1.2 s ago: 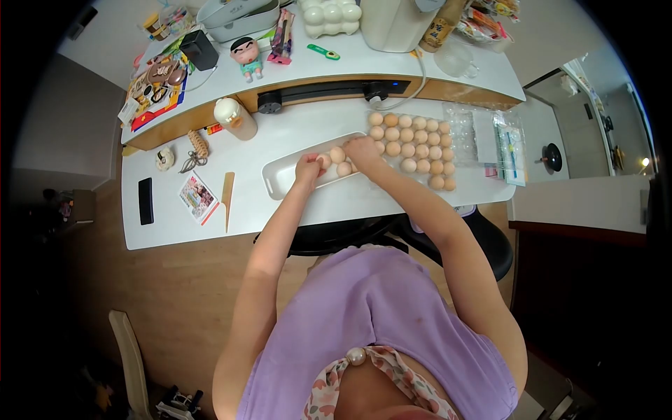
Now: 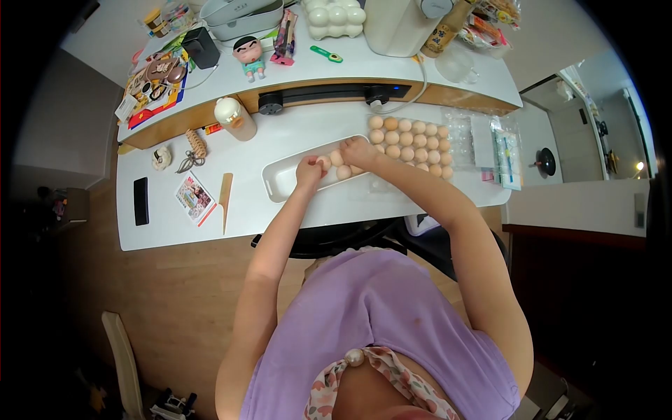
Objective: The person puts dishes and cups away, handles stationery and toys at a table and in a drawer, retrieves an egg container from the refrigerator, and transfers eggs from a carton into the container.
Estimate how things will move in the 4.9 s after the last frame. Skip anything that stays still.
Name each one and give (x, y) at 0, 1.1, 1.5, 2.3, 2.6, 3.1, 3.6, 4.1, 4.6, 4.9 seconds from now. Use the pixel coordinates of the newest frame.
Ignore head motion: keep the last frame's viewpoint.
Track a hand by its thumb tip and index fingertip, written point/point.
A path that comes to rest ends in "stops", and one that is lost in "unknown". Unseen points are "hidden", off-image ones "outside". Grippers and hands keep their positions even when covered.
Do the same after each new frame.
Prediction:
pale brown egg: (408, 169) (408, 169) (408, 169) (408, 169) (406, 169) (339, 160) (326, 176) stops
right hand: (348, 156)/(349, 153) (342, 177)/(346, 160) (343, 178)/(348, 163) (416, 175)/(416, 165) (412, 169)/(411, 165) (345, 166)/(346, 154) (331, 180)/(329, 168) (328, 174)/(327, 168) (411, 156)/(410, 145) (381, 176)/(380, 161)

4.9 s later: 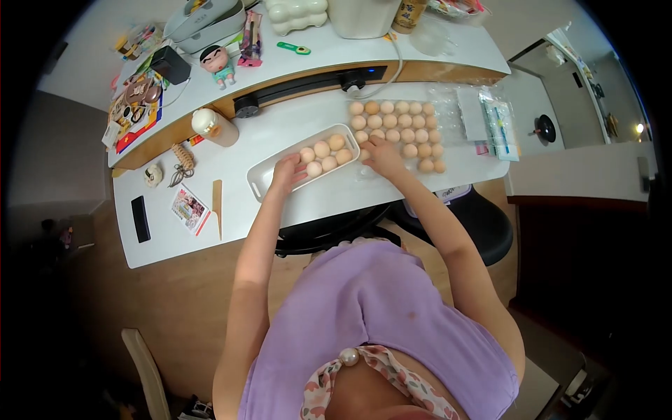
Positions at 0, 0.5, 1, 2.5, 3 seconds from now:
brown egg: (363, 154) (370, 129) (295, 166) (294, 163) (293, 161)
brown egg: (361, 136) (361, 136) (361, 136) (360, 138) (346, 127)
left hand: (297, 155)/(301, 154) (296, 154)/(301, 154) (289, 156)/(300, 155) (294, 165)/(287, 162) (289, 165)/(288, 161)
right hand: (366, 162)/(363, 148) (367, 136)/(370, 124) (298, 166)/(293, 160) (362, 143)/(358, 133) (344, 137)/(345, 122)

